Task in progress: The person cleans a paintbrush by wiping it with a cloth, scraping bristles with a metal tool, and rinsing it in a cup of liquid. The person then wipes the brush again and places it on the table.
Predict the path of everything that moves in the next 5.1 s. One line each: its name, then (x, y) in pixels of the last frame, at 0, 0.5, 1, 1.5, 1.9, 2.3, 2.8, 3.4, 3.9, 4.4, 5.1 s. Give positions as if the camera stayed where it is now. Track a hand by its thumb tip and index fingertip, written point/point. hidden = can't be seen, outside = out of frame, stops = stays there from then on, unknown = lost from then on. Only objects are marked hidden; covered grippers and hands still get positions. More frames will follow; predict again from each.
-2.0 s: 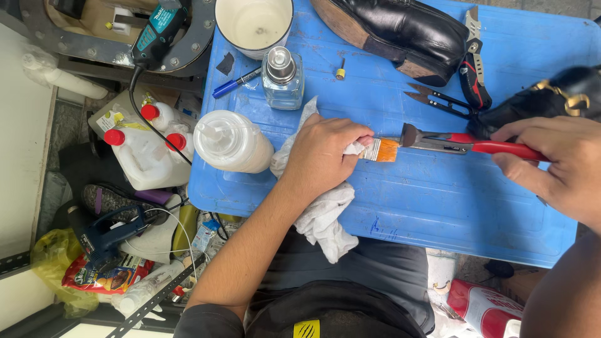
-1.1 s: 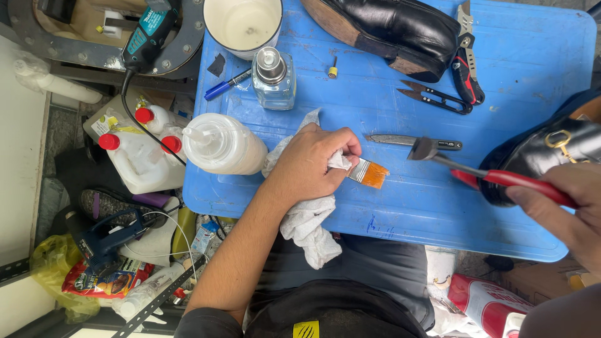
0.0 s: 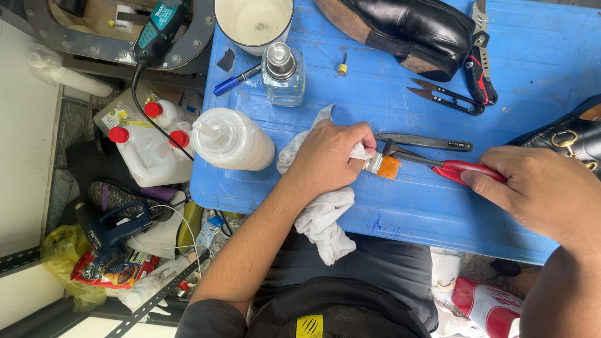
wooden paintbrush with orange bristles: (371, 162) (369, 160) (369, 160) (361, 159) (351, 134) (370, 148) (373, 153) (371, 155) (371, 154) (370, 157) (357, 141)
white cloth rag: (322, 212) (321, 212) (322, 210) (316, 212) (322, 204) (331, 214) (334, 218) (332, 217) (332, 217) (331, 219) (326, 215)
red-handled end-cutting pliers: (446, 168) (442, 166) (443, 165) (444, 162) (447, 160) (442, 177) (443, 177) (441, 176) (440, 177) (440, 180) (454, 171)
left hand: (369, 155)/(369, 150) (367, 155)/(366, 149) (364, 151)/(365, 148) (355, 153)/(357, 146) (343, 136)/(343, 125) (363, 145)/(366, 139) (365, 151)/(368, 144) (361, 152)/(366, 145) (361, 150)/(366, 144) (366, 151)/(368, 147) (350, 142)/(356, 129)
right hand: (463, 175)/(484, 184) (464, 154)/(490, 176) (465, 156)/(487, 177) (473, 147)/(497, 171) (484, 150)/(504, 175) (463, 167)/(481, 179) (462, 167)/(475, 175) (463, 161)/(481, 175) (465, 162)/(483, 180) (465, 160)/(482, 177) (492, 151)/(504, 168)

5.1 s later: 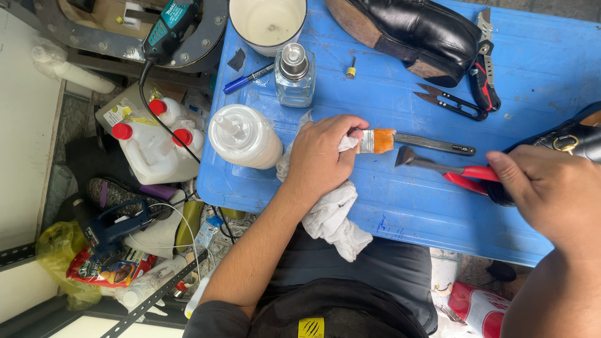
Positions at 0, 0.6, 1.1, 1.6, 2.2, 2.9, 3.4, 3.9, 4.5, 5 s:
wooden paintbrush with orange bristles: (363, 141) (365, 140) (375, 145) (375, 142) (380, 137) (371, 156) (370, 158) (364, 151) (365, 135) (385, 131)
white cloth rag: (331, 212) (332, 212) (338, 214) (337, 211) (345, 214) (344, 216) (343, 218) (342, 214) (343, 206) (350, 208)
red-handled end-cutting pliers: (456, 173) (432, 127) (434, 115) (434, 115) (434, 115) (434, 115) (434, 115) (429, 115) (498, 158) (533, 156)
black loafer with gold buckle: (568, 141) (568, 141) (588, 132) (592, 48) (555, 40) stops
left hand: (357, 141)/(363, 129) (371, 142)/(363, 129) (382, 146)/(380, 135) (383, 141)/(379, 132) (384, 133)/(376, 128) (380, 147)/(373, 138) (373, 147)/(365, 142) (370, 147)/(366, 139) (377, 146)/(369, 128) (395, 136)/(385, 129)
right hand: (494, 153)/(505, 171) (461, 96)/(487, 96) (569, 128)/outside outside (383, 155)/(390, 142) (387, 150)/(387, 140) (385, 153)/(382, 147) (431, 152)/(454, 130) (505, 187)/(527, 185) (443, 160)/(455, 138)

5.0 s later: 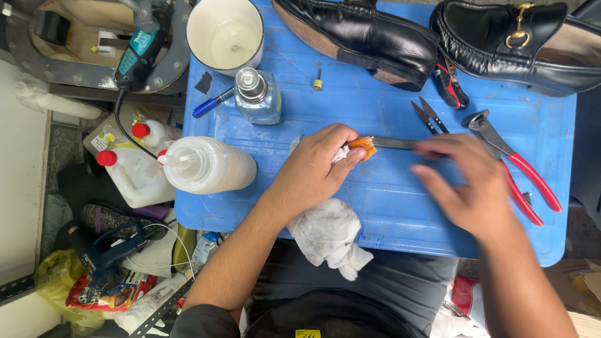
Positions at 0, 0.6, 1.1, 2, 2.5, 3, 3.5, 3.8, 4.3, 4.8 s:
wooden paintbrush with orange bristles: (355, 148) (348, 142) (351, 150) (353, 159) (354, 165) (354, 168) (353, 171) (350, 173) stops
black thread snips: (431, 118) (431, 118) (420, 131) (358, 156) (359, 157) (361, 156) (361, 158) (357, 160) (357, 163) (357, 165)
slim metal utility knife: (396, 144) (376, 139) (399, 148) stops
left hand: (365, 153)/(355, 146) (357, 144)/(350, 133) (355, 142)/(352, 137) (357, 149)/(353, 144) (359, 153)/(352, 148) (358, 152)/(355, 150) (363, 155)/(359, 153) (360, 156)/(359, 155) (362, 162)/(360, 165) (361, 162)/(362, 164)
right hand: (417, 172)/(426, 150) (379, 144)/(383, 138) (423, 140)/(430, 124) (378, 155)/(360, 143) (374, 158)/(359, 143) (374, 159)/(365, 145) (372, 159)/(366, 137) (372, 163)/(367, 140) stops

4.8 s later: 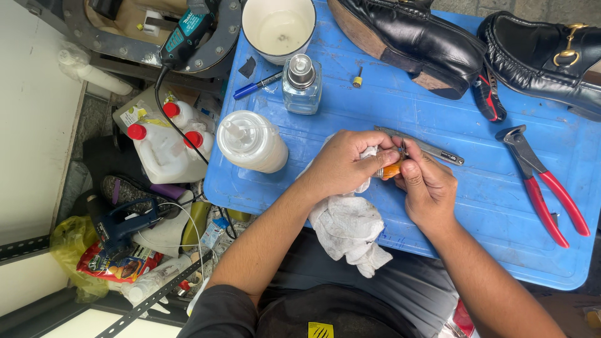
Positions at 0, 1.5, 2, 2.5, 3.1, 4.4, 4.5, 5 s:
wooden paintbrush with orange bristles: (385, 171) (415, 123) (418, 127) (414, 128) (411, 133) (421, 89) (417, 82) (354, 43)
white cloth rag: (346, 223) (367, 203) (367, 203) (367, 203) (367, 203) (367, 203) (367, 203) (362, 207)
left hand: (397, 157)/(396, 159) (389, 105)/(390, 91) (431, 102)/(429, 97) (429, 112)/(411, 78) (424, 120)/(408, 83) (390, 94)/(367, 65) (380, 101)/(356, 66) (380, 160)/(370, 148)
right hand: (406, 165)/(402, 142) (444, 114)/(454, 104) (449, 111)/(444, 106) (442, 113)/(437, 110) (439, 117)/(437, 116) (447, 110)/(444, 99) (440, 98)/(438, 86) (364, 52)/(364, 38)

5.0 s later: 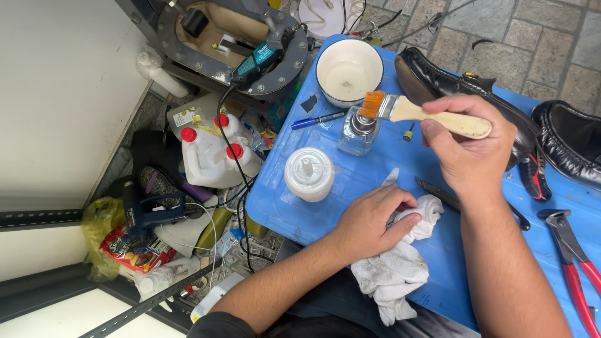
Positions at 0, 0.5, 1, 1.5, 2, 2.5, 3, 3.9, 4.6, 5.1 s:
wooden paintbrush with orange bristles: (418, 113) (414, 123) (418, 123) (412, 126) (411, 127) (408, 130) (408, 130) (408, 128) (409, 125) (407, 121)
left hand: (418, 219)/(409, 205) (416, 223)/(406, 213) (414, 223)/(405, 213) (415, 222)/(406, 213) (415, 222)/(406, 213) (415, 223)/(405, 214) (415, 222)/(406, 213) (414, 222)/(404, 212) (415, 223)/(405, 213) (423, 239)/(410, 219)
right hand: (426, 122)/(429, 110) (422, 131)/(424, 123) (427, 126)/(428, 117) (420, 130)/(420, 121) (419, 133)/(420, 122) (415, 136)/(418, 126) (413, 136)/(417, 127) (415, 135)/(418, 124) (417, 133)/(420, 121) (415, 130)/(420, 121)

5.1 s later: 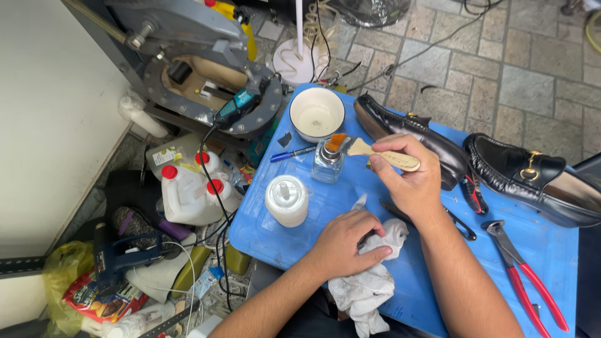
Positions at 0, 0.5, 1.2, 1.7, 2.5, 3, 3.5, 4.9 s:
wooden paintbrush with orange bristles: (368, 151) (373, 156) (413, 200) (423, 204) (460, 207) (462, 207) (474, 200) (473, 202)
white cloth rag: (366, 278) (367, 286) (384, 236) (384, 244) (394, 248) (417, 234) (403, 215) (400, 230)
left hand: (390, 253)/(378, 236) (387, 260)/(386, 238) (366, 196)/(367, 188) (395, 211)/(384, 200) (418, 214)/(399, 210) (420, 205)/(417, 191) (387, 176)/(387, 156) (399, 186)/(393, 181)
right hand: (375, 159)/(378, 151) (376, 160)/(380, 152) (438, 194)/(428, 196) (447, 196)/(436, 196) (450, 203)/(451, 206) (440, 199)/(445, 199) (478, 190)/(472, 193) (476, 193)/(468, 192)

